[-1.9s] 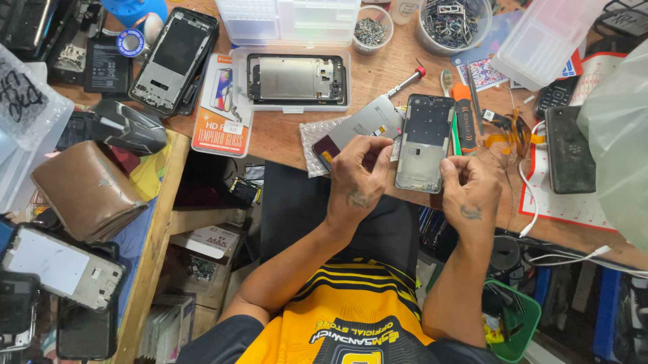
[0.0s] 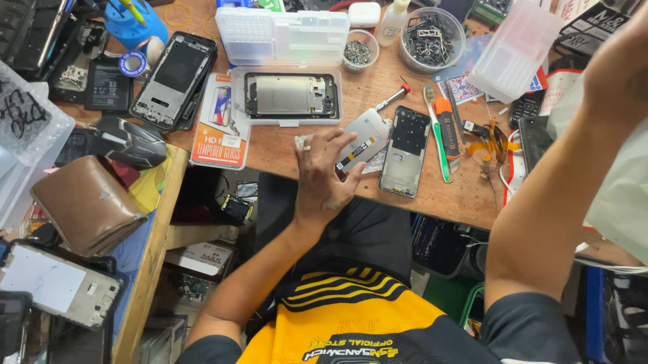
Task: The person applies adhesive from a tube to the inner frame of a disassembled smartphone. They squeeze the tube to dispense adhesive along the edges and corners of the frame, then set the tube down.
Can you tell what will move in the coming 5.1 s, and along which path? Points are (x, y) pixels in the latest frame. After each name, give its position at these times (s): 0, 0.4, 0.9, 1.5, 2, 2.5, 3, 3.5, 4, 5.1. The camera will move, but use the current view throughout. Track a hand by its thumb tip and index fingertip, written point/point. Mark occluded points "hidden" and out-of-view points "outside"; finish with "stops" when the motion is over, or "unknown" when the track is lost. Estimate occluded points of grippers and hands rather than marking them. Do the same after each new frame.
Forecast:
white and red adhesive tube: hidden (501, 99) (484, 107) (462, 122) (431, 137) (420, 181) (408, 172) (376, 168) (376, 145) (445, 155)
small white tube cap: hidden (549, 115) (530, 123) (504, 135) (468, 134) (452, 161) (438, 146) (449, 94) (420, 92) (420, 92)
black and silver smartphone inner frame: (405, 152) (405, 152) (405, 152) (405, 152) (405, 152) (405, 152) (405, 152) (405, 152) (405, 152) (409, 171)
replacement LCD panel with flex cable: (358, 141) (362, 143) (345, 133) (330, 104) (325, 104) stops
left hand: (361, 168)/(351, 136) (367, 172)/(350, 128) (351, 162)/(334, 122) (339, 132)/(325, 87) (411, 154)/(398, 116) (414, 188)/(417, 177) (404, 181)/(404, 169) (380, 173)/(376, 166) (380, 150)/(373, 143) (389, 147)/(386, 127)
right hand: outside (544, 116)/(553, 118) (527, 123)/(535, 124) (500, 137)/(507, 137) (467, 135)/(471, 132) (459, 167)/(454, 153) (441, 151)/(454, 112) (443, 104)/(464, 86) (444, 111)/(446, 105) (446, 163)/(444, 150)

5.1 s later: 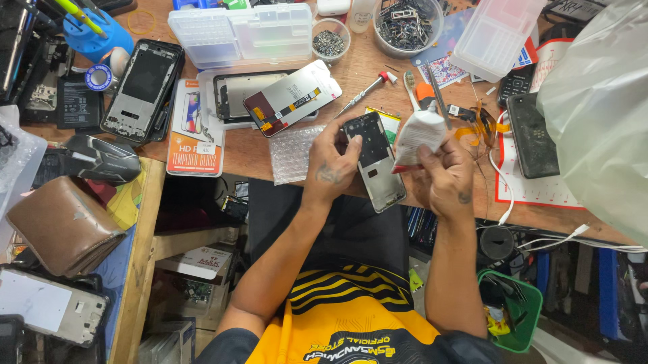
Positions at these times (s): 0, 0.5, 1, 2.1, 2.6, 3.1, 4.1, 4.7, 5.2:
white and red adhesive tube: (418, 141) (393, 152) (389, 148) (389, 146) (389, 145) (389, 143) (387, 143) stops
black and silver smartphone inner frame: (375, 162) (367, 160) (359, 154) (359, 143) (356, 138) stops
right hand: (420, 149)/(417, 135) (385, 146)/(393, 141) (381, 143)/(386, 139) (381, 141)/(388, 137) (381, 139)/(388, 137) (381, 137)/(388, 135) (379, 137)/(389, 136) (378, 139)/(385, 136) (376, 140)/(382, 135)

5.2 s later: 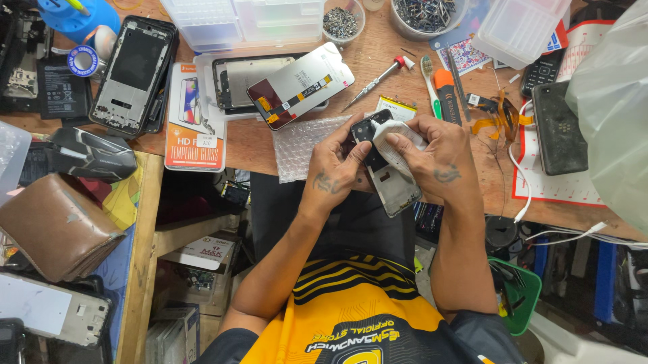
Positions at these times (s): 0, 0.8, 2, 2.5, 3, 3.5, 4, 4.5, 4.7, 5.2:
left hand: (371, 144)/(364, 115) (371, 144)/(364, 115) (373, 147)/(363, 114) (373, 151)/(364, 113) (377, 161)/(366, 113) (377, 162)/(366, 114) stops

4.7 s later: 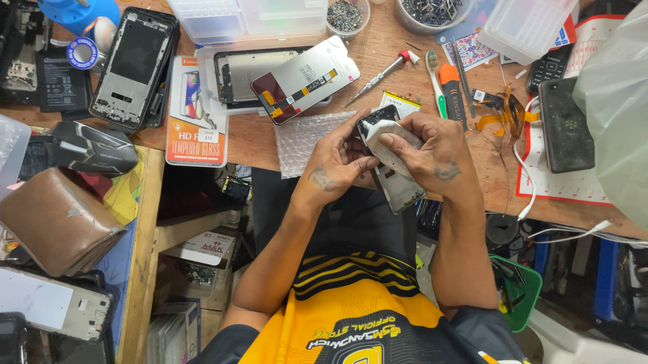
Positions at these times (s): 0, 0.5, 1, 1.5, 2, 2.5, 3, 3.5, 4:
white and red adhesive tube: (394, 144) (394, 143) (392, 144) (413, 145) (425, 158) (440, 153) (453, 151) stops
black and silver smartphone inner frame: (389, 165) (389, 165) (390, 166) (388, 155) (394, 144) (392, 147) (370, 125) (370, 120) (385, 137)
red and silver precision screwdriver: (379, 76) (379, 76) (379, 76) (379, 76) (379, 69) (374, 50) (363, 38) stops
bubble wrap sleeve: (310, 140) (310, 140) (310, 140) (310, 140) (308, 145) (319, 141) (299, 147) (302, 140) (302, 140)
left hand: (379, 165)/(370, 111) (378, 164)/(371, 109) (377, 163)/(370, 110) (374, 154)/(364, 108) (381, 131)/(367, 102) (376, 146)/(371, 115) (374, 168)/(348, 110) (377, 169)/(338, 105) (379, 181)/(351, 120)
right hand: (385, 139)/(394, 135) (384, 139)/(393, 134) (384, 140)/(391, 135) (414, 135)/(411, 135) (427, 161)/(426, 143) (443, 173)/(449, 136) (469, 168)/(463, 144) (453, 166)/(466, 136) (444, 165)/(467, 145)

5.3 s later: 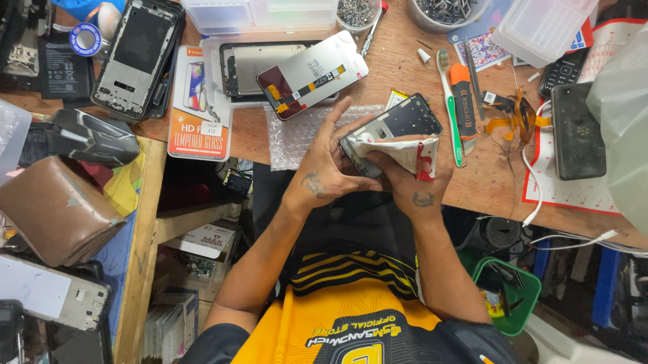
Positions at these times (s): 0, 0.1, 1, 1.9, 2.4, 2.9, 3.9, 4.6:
white and red adhesive tube: (402, 152) (404, 151) (409, 153) (410, 152) (412, 151) stops
left hand: (377, 189)/(348, 100) (376, 188)/(348, 101) (376, 177)/(355, 124) stops
right hand: (372, 153)/(387, 139) (373, 152)/(387, 140) (378, 150)/(391, 141) (379, 143)/(389, 134) (380, 141)/(390, 132) (383, 141)/(394, 135) (385, 139)/(397, 134) (387, 138)/(399, 133)

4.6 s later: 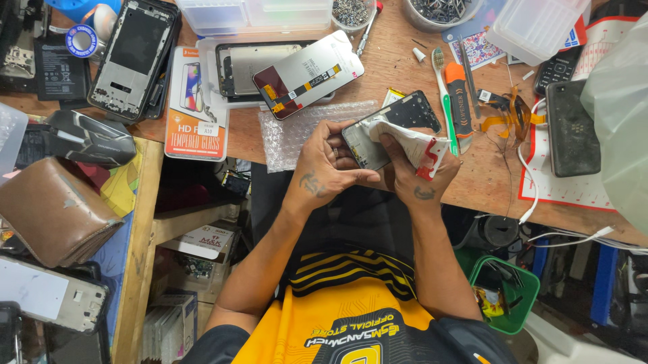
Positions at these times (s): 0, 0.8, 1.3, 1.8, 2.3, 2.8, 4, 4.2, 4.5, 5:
white and red adhesive tube: (414, 147) (416, 144) (415, 143) (418, 142) (421, 140) stops
right hand: (385, 138)/(398, 133) (385, 136)/(397, 131) (387, 136)/(398, 131) (388, 134)/(401, 129) (393, 131)/(408, 127) (391, 129)/(406, 124) (395, 129)/(408, 125) stops

